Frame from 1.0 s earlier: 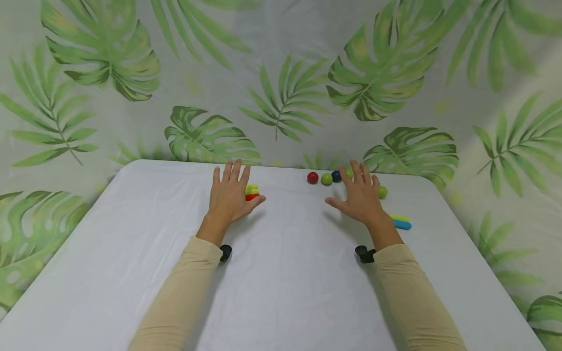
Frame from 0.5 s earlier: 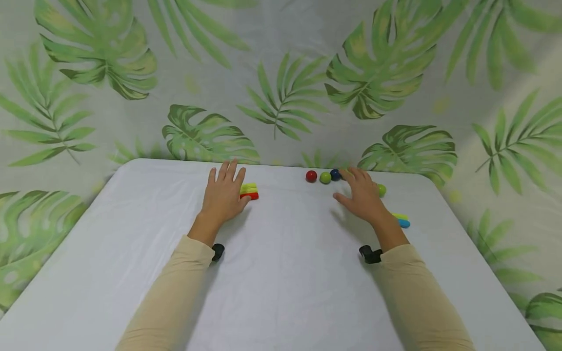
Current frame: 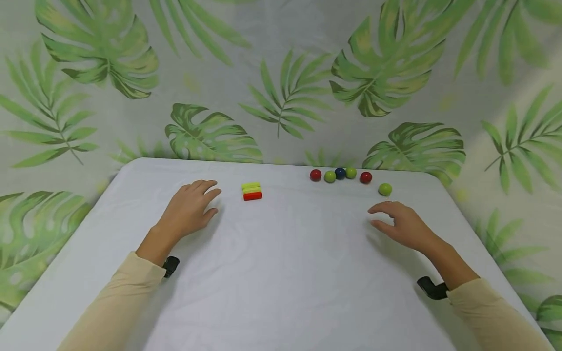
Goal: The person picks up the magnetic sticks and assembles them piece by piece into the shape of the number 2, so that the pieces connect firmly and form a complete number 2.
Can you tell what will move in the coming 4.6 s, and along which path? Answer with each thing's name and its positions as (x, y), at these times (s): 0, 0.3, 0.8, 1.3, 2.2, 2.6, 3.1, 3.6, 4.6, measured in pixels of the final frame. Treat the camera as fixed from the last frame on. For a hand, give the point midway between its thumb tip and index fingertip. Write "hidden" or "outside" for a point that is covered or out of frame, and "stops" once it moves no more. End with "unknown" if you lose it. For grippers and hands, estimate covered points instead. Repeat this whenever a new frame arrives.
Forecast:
red magnetic stick: (253, 196) (253, 196) (253, 196) (253, 196) (257, 198) (272, 213) (279, 214) (296, 211) (296, 211)
left hand: (224, 200) (224, 203) (231, 205) (252, 201) (261, 200) (276, 213) (284, 215) (300, 211) (300, 212)
right hand: (372, 216) (382, 218) (378, 217) (359, 215) (354, 221) (351, 223) (351, 221) (349, 213) (328, 173)

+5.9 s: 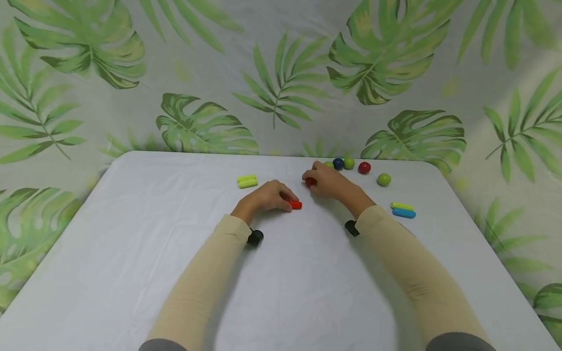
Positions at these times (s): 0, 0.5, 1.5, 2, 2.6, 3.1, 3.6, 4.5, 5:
red magnetic stick: (294, 205) (294, 205) (294, 206) (294, 202) (294, 198) (297, 197) stops
red magnetic ball: (311, 181) (327, 192) (330, 195) (325, 197) (318, 198) stops
left hand: (298, 205) (298, 205) (298, 205) (298, 202) (299, 199) (302, 197) (306, 197) (292, 195) (268, 185)
right hand: (310, 183) (325, 192) (330, 194) (326, 196) (318, 197) stops

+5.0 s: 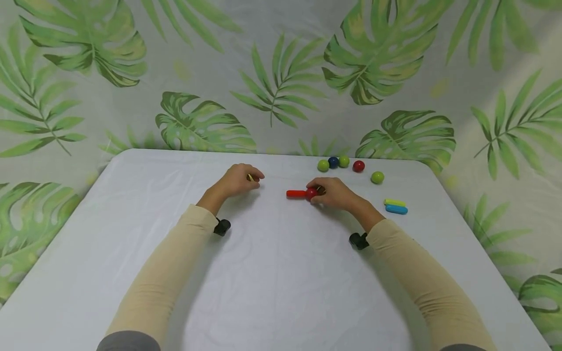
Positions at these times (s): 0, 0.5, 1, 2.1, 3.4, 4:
red magnetic stick: (296, 194) (298, 196) (303, 199) (319, 204) (317, 203) (303, 200)
red magnetic ball: (312, 194) (314, 195) (319, 197) (335, 204) (332, 204) (318, 199)
green magnetic ball: (323, 166) (323, 166) (323, 166) (324, 166) (306, 173) (273, 193)
left hand: (266, 182) (276, 179) (293, 176) (326, 170) (312, 172) (281, 194)
right hand: (313, 194) (315, 196) (319, 198) (335, 205) (333, 204) (318, 200)

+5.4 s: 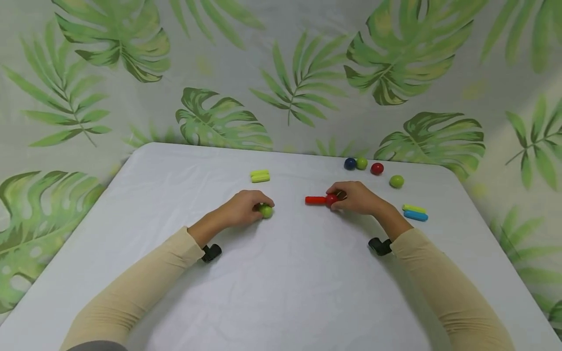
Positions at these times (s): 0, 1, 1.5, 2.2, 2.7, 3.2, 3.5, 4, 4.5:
red magnetic stick: (315, 200) (312, 200) (307, 199) (307, 197) stops
red magnetic ball: (331, 200) (328, 200) (323, 199) stops
green magnetic ball: (266, 211) (279, 207) (285, 199) (287, 196) (289, 195) stops
left hand: (272, 210) (285, 206) (291, 198) (293, 195) (296, 194) stops
right hand: (332, 200) (329, 200) (325, 200) (323, 198) (321, 197) (322, 197) (322, 196) (322, 196) (327, 191)

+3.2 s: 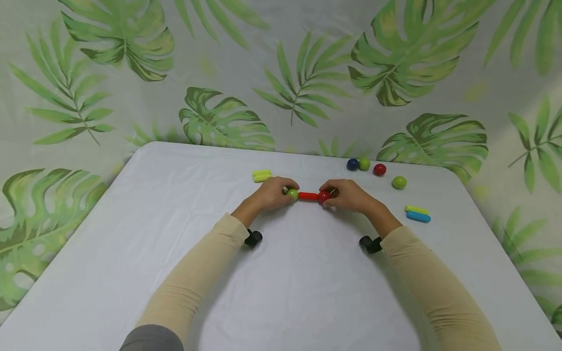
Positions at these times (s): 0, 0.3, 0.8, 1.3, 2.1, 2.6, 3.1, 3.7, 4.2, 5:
blue magnetic stick: (418, 216) (418, 216) (418, 216) (418, 216) (418, 216) (418, 216) (417, 216) (413, 221) (411, 225) (383, 227)
right hand: (324, 197) (324, 197) (325, 196) (329, 191) (413, 195) (430, 209) (419, 218) (414, 220) (409, 222) (382, 221)

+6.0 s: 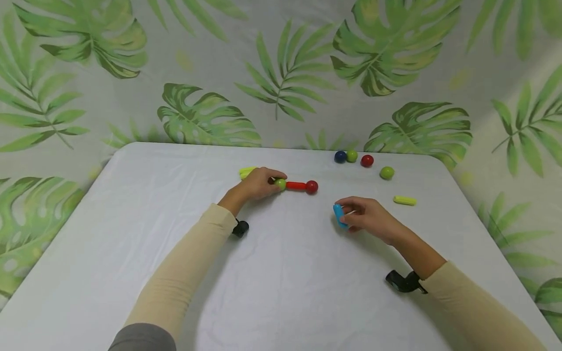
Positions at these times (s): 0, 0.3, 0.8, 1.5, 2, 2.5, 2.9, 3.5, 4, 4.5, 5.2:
blue magnetic stick: (341, 216) (330, 209) (320, 203) stops
left hand: (288, 184) (288, 184) (289, 184) (289, 184) (289, 185) (292, 183) (312, 184) (322, 185) stops
right hand: (340, 211) (331, 204) (324, 198) (320, 197) (320, 196) (321, 198) (323, 198) (324, 197) (323, 198) (324, 198) (379, 194)

